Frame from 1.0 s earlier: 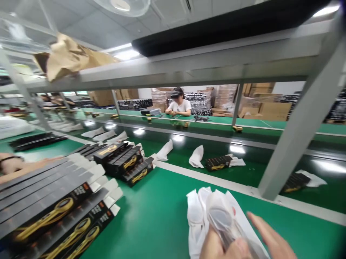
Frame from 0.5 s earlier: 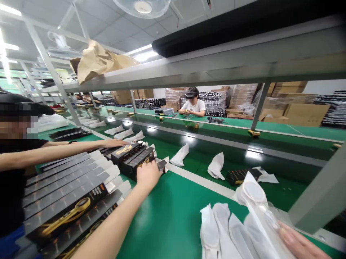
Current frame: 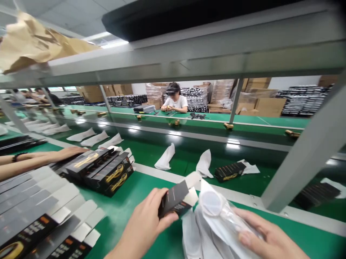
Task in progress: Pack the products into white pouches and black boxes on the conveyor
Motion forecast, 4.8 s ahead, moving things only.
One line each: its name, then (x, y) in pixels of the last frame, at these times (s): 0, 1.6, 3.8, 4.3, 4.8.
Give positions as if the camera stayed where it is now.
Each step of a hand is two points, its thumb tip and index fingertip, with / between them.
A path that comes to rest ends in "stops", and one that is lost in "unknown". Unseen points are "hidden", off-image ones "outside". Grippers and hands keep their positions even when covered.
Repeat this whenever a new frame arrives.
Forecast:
product in white pouch: (226, 217) (215, 156) (259, 178) stops
product in white pouch: (204, 164) (223, 165) (229, 234) hidden hidden
black product box: (176, 199) (200, 157) (238, 179) stops
black product box: (115, 175) (115, 175) (115, 175) (104, 175) (169, 174)
left hand: (173, 211)/(170, 195) (196, 165)/(193, 158) (254, 257)/(239, 224) (143, 164)/(138, 155) (166, 184)/(162, 170)
right hand: (237, 228)/(224, 210) (221, 169)/(221, 162) unknown

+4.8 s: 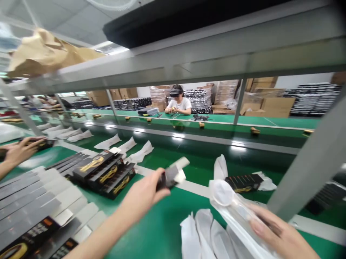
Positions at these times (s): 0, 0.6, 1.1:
product in white pouch: hidden outside (231, 209)
black product box: (170, 177) outside (201, 196)
left hand: (165, 188)/(162, 174) outside (203, 206)/(202, 187)

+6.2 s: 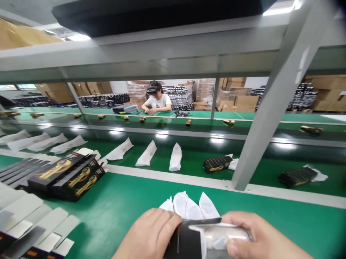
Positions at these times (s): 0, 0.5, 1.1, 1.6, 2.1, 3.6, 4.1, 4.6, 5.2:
product in white pouch: (222, 240) (215, 236) (176, 154) (196, 158) (224, 163) stops
product in white pouch: (175, 158) (175, 158) (188, 153) (223, 147) (185, 186) hidden hidden (213, 187) (245, 233)
black product box: (187, 240) (195, 237) (161, 162) (191, 163) (226, 164) stops
black product box: (80, 180) (80, 180) (80, 180) (80, 180) (80, 180) (80, 180) (124, 183) (173, 186) (196, 228)
clear plastic attachment: hidden hidden hidden hidden (280, 252) hidden hidden (222, 194) (251, 235)
left hand: outside/(182, 224) (192, 244)/(196, 229) (163, 167)/(160, 163) unknown
right hand: (227, 246)/(218, 239) (208, 254)/(206, 242) (183, 164)/(184, 162) (226, 162)/(219, 160) outside/(272, 247) unknown

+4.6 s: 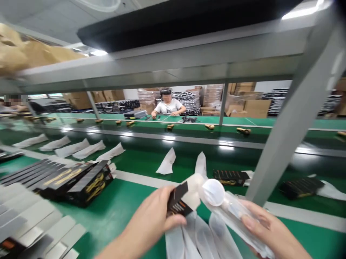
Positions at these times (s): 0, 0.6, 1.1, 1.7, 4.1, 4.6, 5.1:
product in white pouch: (230, 211) outside outside (213, 161) (246, 180) stops
product in white pouch: (201, 165) (201, 165) (201, 165) (226, 166) (216, 249) (224, 255) outside
black product box: (181, 199) (199, 250) outside (197, 165) (230, 183) stops
black product box: (92, 183) (92, 183) (92, 183) (92, 183) (92, 183) (73, 189) (171, 191)
clear plastic attachment: (238, 216) outside hidden hidden hidden hidden hidden
left hand: (184, 217)/(176, 191) outside/(208, 237) outside/(214, 244) (202, 168)/(195, 165) outside/(235, 231) (127, 170)/(125, 164) (168, 203)/(165, 183)
right hand: (241, 215)/(227, 207) outside outside (216, 174)/(218, 171) unknown

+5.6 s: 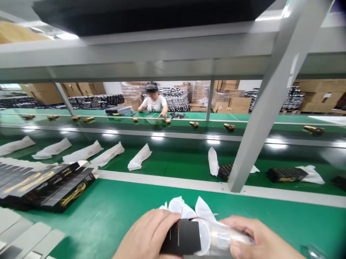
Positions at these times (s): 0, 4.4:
product in white pouch: (219, 237) (222, 163)
black product box: (181, 237) (205, 167)
black product box: (69, 190) (159, 201)
left hand: outside/(180, 216) (161, 215)/(154, 192)

